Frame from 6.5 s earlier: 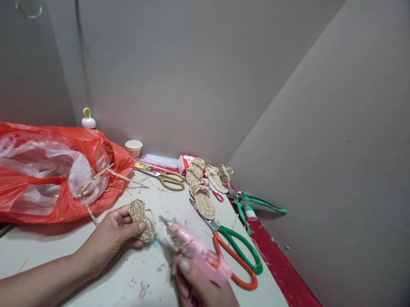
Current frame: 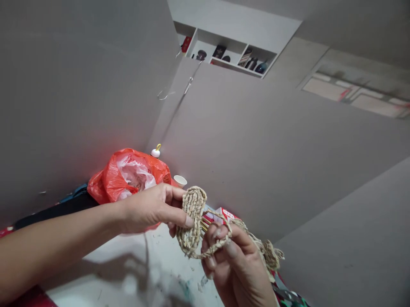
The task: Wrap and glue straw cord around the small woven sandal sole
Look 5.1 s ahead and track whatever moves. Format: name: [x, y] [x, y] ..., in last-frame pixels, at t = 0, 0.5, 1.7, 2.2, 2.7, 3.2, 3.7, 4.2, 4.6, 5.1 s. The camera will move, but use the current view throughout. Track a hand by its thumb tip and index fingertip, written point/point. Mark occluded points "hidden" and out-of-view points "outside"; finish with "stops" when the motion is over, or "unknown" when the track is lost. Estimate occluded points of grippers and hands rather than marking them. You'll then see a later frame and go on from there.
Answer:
small woven straw sandal sole with cord: [192, 221] [192, 216] [200, 251] [201, 255] [202, 247] [203, 243] [204, 243] [205, 246] [201, 239] [197, 224]
left hand: [196, 227]/[198, 223] [199, 224]/[201, 219] [206, 259]/[216, 252] [205, 263]/[209, 256] [208, 256]/[211, 250] [211, 252]/[213, 236] [216, 255]/[215, 237] [213, 256]/[214, 239] [211, 246]/[207, 234] [208, 227]/[199, 216]
right hand: [227, 241]/[223, 236] [235, 259]/[231, 254] [219, 257]/[226, 248] [214, 258]/[218, 257] [213, 255]/[216, 250] [217, 250]/[219, 244] [217, 251]/[216, 243] [214, 249]/[213, 246] [211, 242]/[211, 249] [215, 245]/[217, 248]

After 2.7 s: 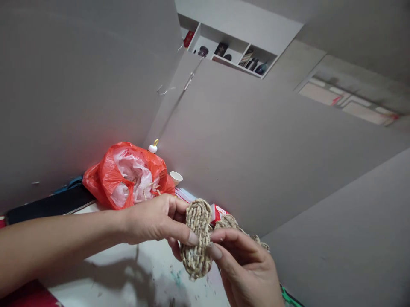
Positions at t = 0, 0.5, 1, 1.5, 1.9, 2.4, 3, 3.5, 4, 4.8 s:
small woven straw sandal sole with cord: [197, 238] [198, 235] [200, 234] [200, 237] [197, 231] [194, 216] [193, 212] [196, 221] [188, 207] [189, 214]
left hand: [203, 246]/[206, 241] [206, 243]/[208, 228] [211, 245]/[210, 229] [208, 246]/[209, 231] [206, 237]/[202, 226] [204, 220]/[195, 209] [205, 218]/[196, 208] [210, 230]/[201, 220] [203, 206]/[193, 206] [203, 216]/[193, 216]
right hand: [208, 245]/[211, 241] [211, 241]/[214, 236] [211, 241]/[210, 235] [209, 240]/[207, 237] [206, 233]/[205, 240] [210, 236]/[211, 239] [209, 228]/[207, 232] [207, 227]/[204, 236] [213, 219]/[193, 234] [204, 222]/[173, 236]

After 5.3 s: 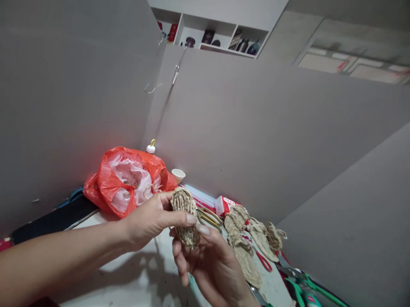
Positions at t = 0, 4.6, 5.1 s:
small woven straw sandal sole with cord: [186, 218] [165, 265] [166, 260]
left hand: [199, 219]/[188, 219] [171, 268]/[175, 261] [172, 263]/[176, 252]

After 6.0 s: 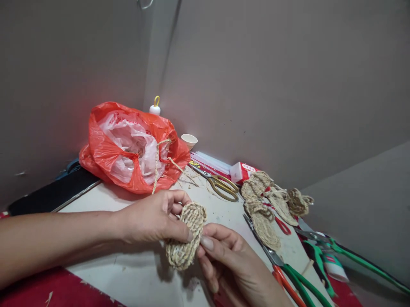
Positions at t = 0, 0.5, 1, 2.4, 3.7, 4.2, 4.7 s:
small woven straw sandal sole with cord: [186, 236] [188, 239] [187, 244] [190, 233] [239, 239] [231, 231] [232, 231]
left hand: [196, 243]/[191, 216] [196, 245]/[193, 221] [197, 250]/[195, 228] [202, 236]/[200, 222] [276, 245]/[232, 216] [263, 211]/[231, 215] [246, 206]/[227, 200]
right hand: [202, 237]/[201, 240] [199, 239]/[203, 241] [197, 242]/[203, 246] [212, 223]/[213, 238] [237, 255]/[223, 250] [231, 244]/[222, 255] [234, 234]/[230, 207]

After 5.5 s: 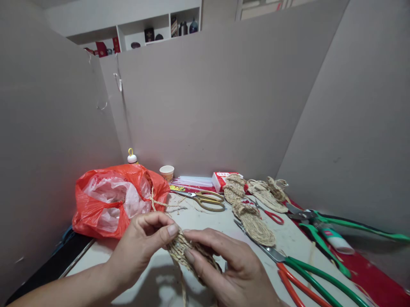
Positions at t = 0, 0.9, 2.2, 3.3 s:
small woven straw sandal sole with cord: [186, 252] [191, 248] [189, 257] [188, 266]
left hand: [178, 228]/[176, 237] [175, 225]/[168, 219] [179, 245]/[180, 234] [178, 235]/[170, 245]
right hand: [191, 253]/[180, 239] [192, 240]/[189, 223] [188, 249]/[180, 238] [191, 256]/[187, 242]

